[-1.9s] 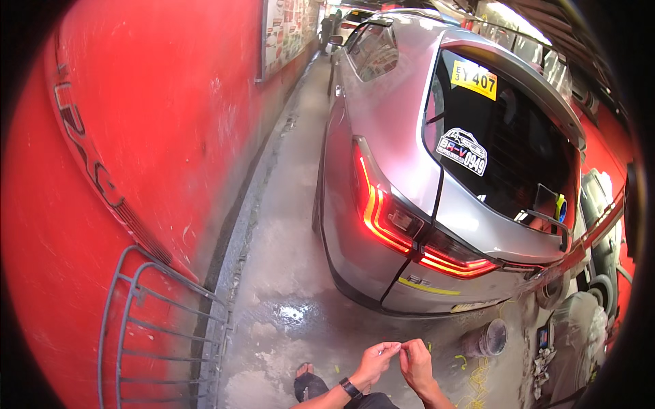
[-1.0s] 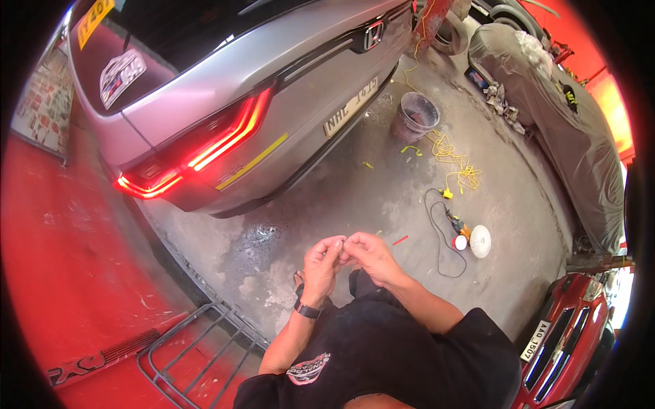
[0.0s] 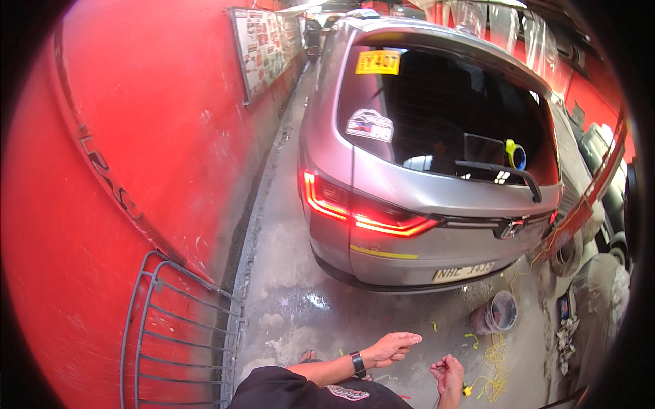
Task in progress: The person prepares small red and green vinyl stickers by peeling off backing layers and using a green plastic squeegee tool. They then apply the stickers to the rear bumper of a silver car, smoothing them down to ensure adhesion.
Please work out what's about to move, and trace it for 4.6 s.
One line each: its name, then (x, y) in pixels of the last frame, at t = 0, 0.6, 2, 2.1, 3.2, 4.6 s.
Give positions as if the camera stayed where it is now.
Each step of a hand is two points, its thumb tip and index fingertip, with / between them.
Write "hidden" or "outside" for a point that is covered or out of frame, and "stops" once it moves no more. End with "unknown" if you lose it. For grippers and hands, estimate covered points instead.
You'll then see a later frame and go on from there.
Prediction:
green utility knife: hidden hidden (369, 397) (367, 400) (402, 362) hidden
small chrome adhesive emblem piece: (419, 338) (376, 320) hidden hidden (398, 319) (310, 345)
left hand: (414, 338)/(419, 340) (371, 321)/(375, 322) (371, 357)/(370, 360) (373, 357)/(371, 360) (394, 318)/(398, 319) (306, 340)/(311, 345)
right hand: (450, 356)/(445, 360) (394, 400)/(394, 405) (365, 397)/(367, 400) (364, 402)/(368, 403) (411, 334)/(402, 336) (319, 363)/(320, 359)

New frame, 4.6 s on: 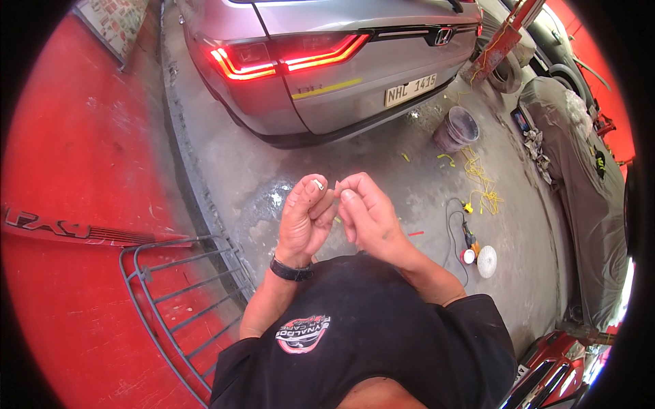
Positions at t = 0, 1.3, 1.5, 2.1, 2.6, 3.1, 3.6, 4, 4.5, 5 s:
green utility knife: hidden (344, 243) (337, 249) (323, 258) (308, 225) (318, 219) (319, 213) (318, 214) (317, 207) (315, 214)
small chrome adhesive emblem piece: (318, 185) (315, 206) (298, 205) (274, 213) (296, 225) (302, 215) (298, 214) (298, 209) (301, 208) (308, 215)
left hand: (310, 181)/(319, 185) (311, 211)/(314, 206) (293, 211)/(298, 205) (269, 217)/(276, 212) (294, 229)/(300, 230) (297, 217)/(306, 222) (291, 215)/(297, 217) (289, 212)/(297, 210) (295, 213)/(300, 212) (302, 218)/(304, 216)
right hand: (341, 197)/(338, 194) (316, 203)/(318, 213) (315, 207)/(312, 221) (313, 235)/(313, 243) (295, 231)/(295, 222) (305, 221)/(310, 215) (310, 214)/(310, 219) (321, 216)/(310, 216) (315, 215)/(311, 203) (320, 213)/(312, 214)

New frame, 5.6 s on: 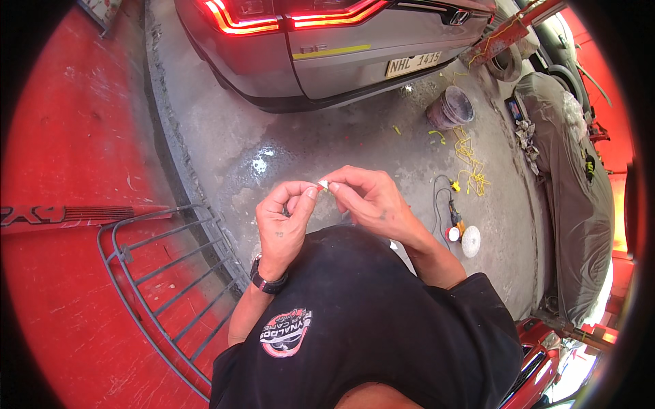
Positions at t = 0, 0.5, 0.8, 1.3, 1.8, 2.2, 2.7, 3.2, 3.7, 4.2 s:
green utility knife: (326, 185) (325, 186) (323, 185) (335, 191) (349, 208) (349, 194) (345, 194) (357, 185) (357, 182) (380, 177)
small chrome adhesive emblem piece: (318, 187) (318, 188) (315, 186) (308, 184) (319, 185) (321, 190) (320, 196) (324, 186) (327, 185) (356, 180)
left hand: (312, 191)/(314, 188) (312, 190)/(313, 188) (310, 188)/(311, 187) (302, 189)/(305, 188) (313, 191)/(311, 186) (316, 199)/(313, 190) (316, 202)/(315, 195) (318, 192)/(316, 185) (320, 192)/(321, 185) (348, 187)/(350, 180)
right hand: (334, 184)/(323, 187) (333, 186)/(322, 188) (330, 190)/(321, 184) (326, 205)/(318, 177) (325, 185)/(323, 190) (329, 193)/(329, 195) (325, 195)/(325, 196) (334, 183)/(332, 188) (334, 182)/(334, 189) (363, 178)/(364, 185)

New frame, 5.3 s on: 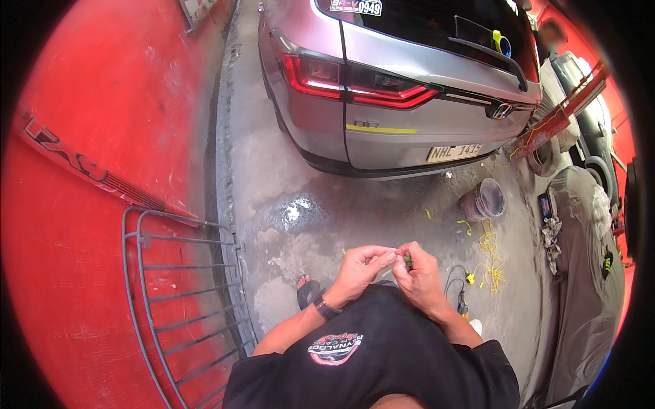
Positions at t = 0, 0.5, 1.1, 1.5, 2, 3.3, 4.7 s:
green utility knife: (407, 262) (398, 256) (413, 263) (400, 305) (403, 301) hidden hidden
small chrome adhesive emblem piece: (396, 253) (367, 251) (369, 231) (370, 229) (382, 234) (378, 223) (381, 222)
left hand: (393, 256)/(396, 255) (360, 249)/(369, 251) (365, 227)/(371, 233) (365, 223)/(369, 228) (376, 231)/(383, 234) (373, 213)/(380, 223) (371, 223)/(380, 224)
right hand: (399, 256)/(401, 254) (368, 263)/(376, 253) (411, 256)/(410, 255) (417, 281)/(415, 280) (416, 285)/(399, 291) (376, 322)/(371, 327) (379, 321)/(369, 318)

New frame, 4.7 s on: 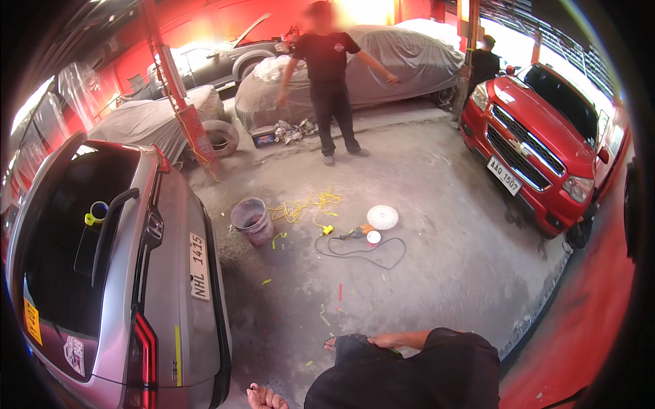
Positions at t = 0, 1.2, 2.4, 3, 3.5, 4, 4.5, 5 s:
small chrome adhesive emblem piece: (252, 387) (262, 348) (238, 339) (245, 352) (240, 339) (239, 329) (249, 312) (247, 323)
left hand: (253, 397)/(255, 386) (253, 349)/(262, 349) (231, 343)/(239, 338) (242, 353)/(249, 350) (245, 351)/(244, 344) (241, 338)/(242, 334) (243, 314)/(250, 315) (247, 317)/(254, 321)
right hand: (367, 340)/(367, 347) (380, 352)/(379, 351) (270, 336)/(262, 329) (253, 353)/(241, 348) (242, 338)/(239, 337) (240, 328)/(237, 329) (252, 312)/(249, 311) (262, 321)/(263, 316)

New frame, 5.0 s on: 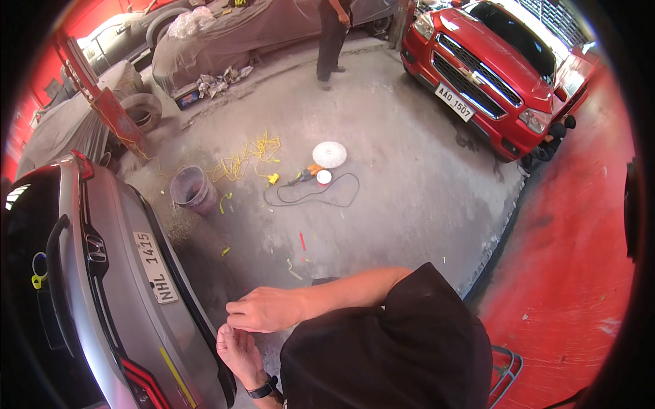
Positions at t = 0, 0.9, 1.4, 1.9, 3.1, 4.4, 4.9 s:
small chrome adhesive emblem piece: (227, 334) (232, 353) (230, 389) (226, 393) (206, 388) outside outside
left hand: (224, 326)/(233, 326) (232, 372)/(233, 364) (233, 394)/(231, 387) (226, 399)/(226, 393) (212, 394)/(208, 388) outside outside
right hand: (243, 328)/(241, 321) (240, 352)/(234, 350) (236, 385)/(227, 390) (233, 388)/(220, 391) (210, 385)/(202, 386) outside outside

